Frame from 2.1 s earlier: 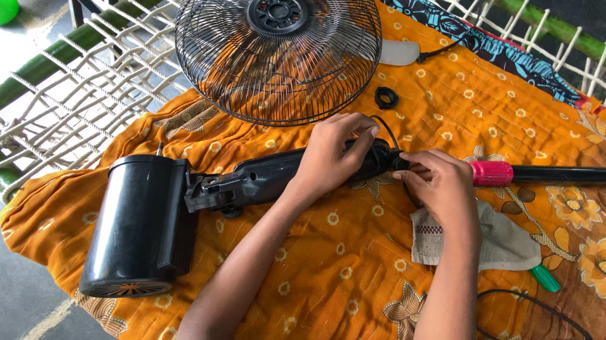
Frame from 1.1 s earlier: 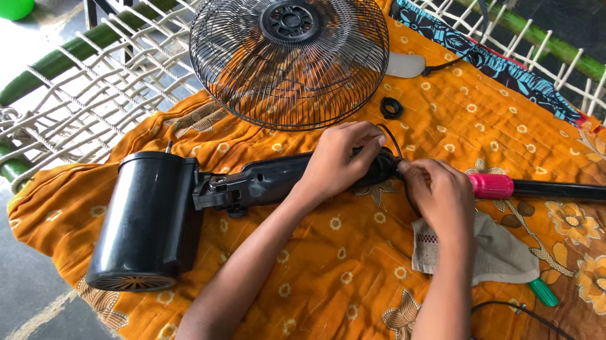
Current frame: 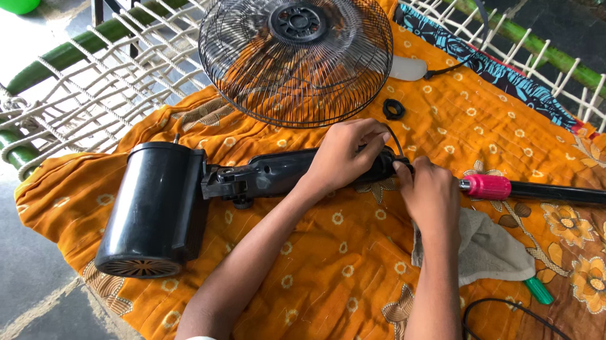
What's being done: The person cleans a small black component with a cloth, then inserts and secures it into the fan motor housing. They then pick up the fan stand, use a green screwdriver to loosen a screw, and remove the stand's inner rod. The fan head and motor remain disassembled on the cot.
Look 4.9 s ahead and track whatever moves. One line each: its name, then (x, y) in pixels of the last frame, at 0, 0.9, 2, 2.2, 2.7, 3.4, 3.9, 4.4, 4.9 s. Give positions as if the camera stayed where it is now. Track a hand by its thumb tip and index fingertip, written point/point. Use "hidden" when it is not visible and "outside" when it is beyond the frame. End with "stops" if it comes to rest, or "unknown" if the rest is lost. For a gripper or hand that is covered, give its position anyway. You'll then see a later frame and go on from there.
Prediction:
right hand: (396, 163)/(416, 175) (399, 173)/(411, 163) (402, 155)/(417, 180) (429, 152)/(421, 182) (398, 169)/(406, 183) (421, 155)/(426, 160) (399, 182)/(408, 154) (396, 187)/(412, 163) (403, 180)/(408, 158)

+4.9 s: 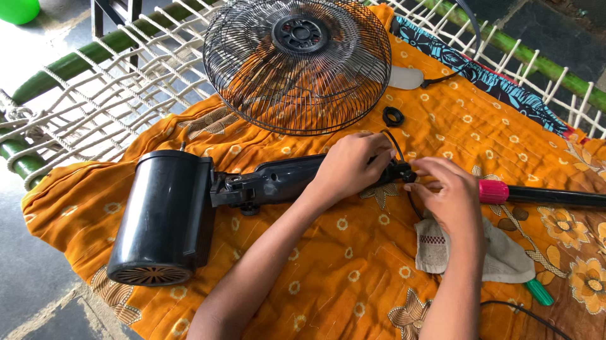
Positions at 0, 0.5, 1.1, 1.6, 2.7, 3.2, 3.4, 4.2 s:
black fan motor housing with neck: (262, 185) (262, 182) (278, 195) (282, 190) (283, 190) (288, 191) stops
left hand: (391, 154)/(390, 151) (397, 163)/(411, 147) (405, 172)/(411, 176) (398, 170)/(398, 170) (398, 171)/(407, 171) (400, 171)/(405, 171) (400, 171)/(406, 173) (400, 171)/(397, 163)
right hand: (408, 184)/(413, 162) (405, 177)/(416, 176) (414, 165)/(406, 196) (413, 167)/(408, 186) (403, 186)/(408, 171) (400, 172)/(421, 183) (404, 165)/(422, 185) (405, 176)/(421, 180)

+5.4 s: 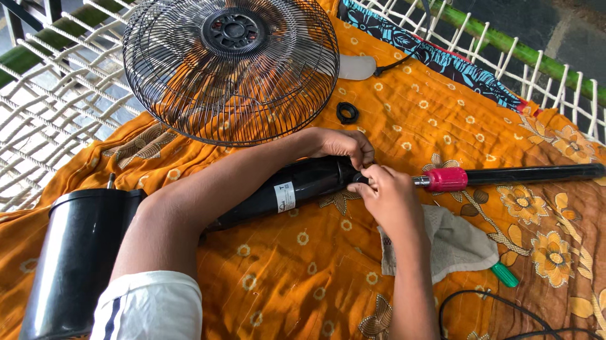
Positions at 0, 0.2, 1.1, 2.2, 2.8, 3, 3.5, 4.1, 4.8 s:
right hand: (354, 185)/(365, 172) (350, 179)/(372, 180) (347, 184)/(365, 176) (350, 174)/(377, 193) (356, 166)/(367, 176) (363, 164)/(373, 189) (361, 183)/(380, 188) (352, 194)/(371, 184) (356, 192)/(370, 183)

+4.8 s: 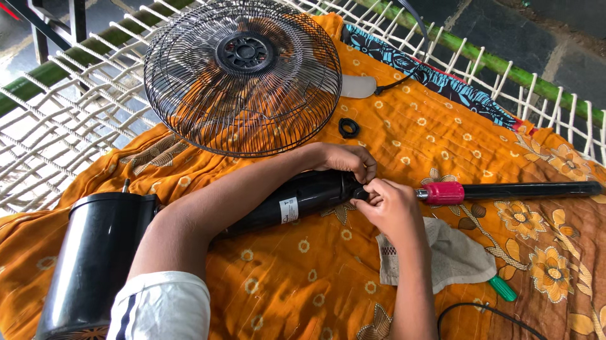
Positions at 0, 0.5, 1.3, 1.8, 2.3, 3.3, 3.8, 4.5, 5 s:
small black locking knob: (361, 194) hidden hidden hidden hidden hidden hidden (376, 199) (313, 295)
left hand: (362, 182)/(366, 184) (360, 187)/(362, 184) (358, 187)/(356, 182) (357, 187)/(355, 179) (357, 186)/(354, 180) (355, 185)/(360, 183) (358, 189)/(361, 185) (359, 188)/(363, 186) (368, 146)/(361, 146)
right hand: (354, 201)/(368, 192) (360, 185)/(371, 211) (353, 196)/(375, 196) (354, 191)/(375, 208) (353, 185)/(374, 203) (359, 183)/(365, 209) (355, 190)/(371, 215) (369, 186)/(375, 215) (356, 203)/(369, 214)

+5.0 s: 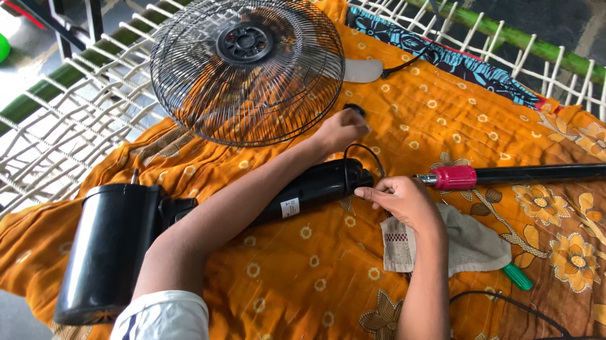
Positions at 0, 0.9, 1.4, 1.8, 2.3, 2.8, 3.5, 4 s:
black fan motor housing with neck: (259, 212) (226, 221) (242, 263) outside outside outside (220, 258) (220, 216)
black stand pole with pink collar: (513, 175) (513, 175) (513, 175) (513, 175) (513, 175) (513, 175) (513, 175) (528, 188)
small black locking knob: (298, 286) outside outside outside outside outside hidden hidden
left hand: (371, 133)/(365, 134) (355, 241)/(364, 206) outside/(285, 292) outside outside outside outside/(225, 268) (358, 234)/(340, 184)
right hand: (359, 193)/(374, 203) (380, 175)/(365, 199) outside/(327, 296) outside outside outside outside/(337, 275) (438, 171)/(437, 152)

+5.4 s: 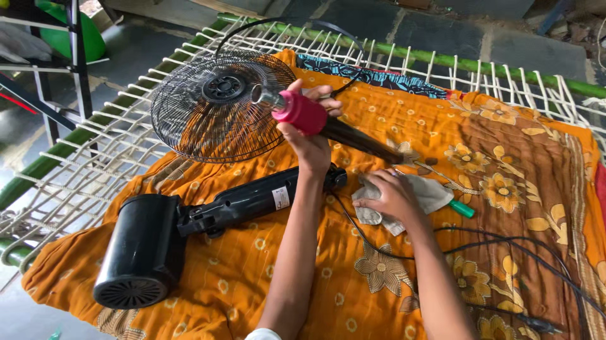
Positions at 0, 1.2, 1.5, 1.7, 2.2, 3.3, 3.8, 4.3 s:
black stand pole with pink collar: (336, 129) (369, 140) (375, 145) (374, 143) (372, 141) (357, 145) stops
grey cleaning cloth: (417, 196) (408, 165) (403, 162) (392, 152) (380, 159) (370, 172) (364, 171) (365, 173)
left hand: (284, 129)/(301, 88) (289, 128)/(321, 121) stops
right hand: (355, 204)/(367, 180) (430, 145)/(429, 142) (412, 145)/(422, 135) (387, 144)/(400, 132) (375, 156)/(388, 136) (379, 166)/(388, 148) stops

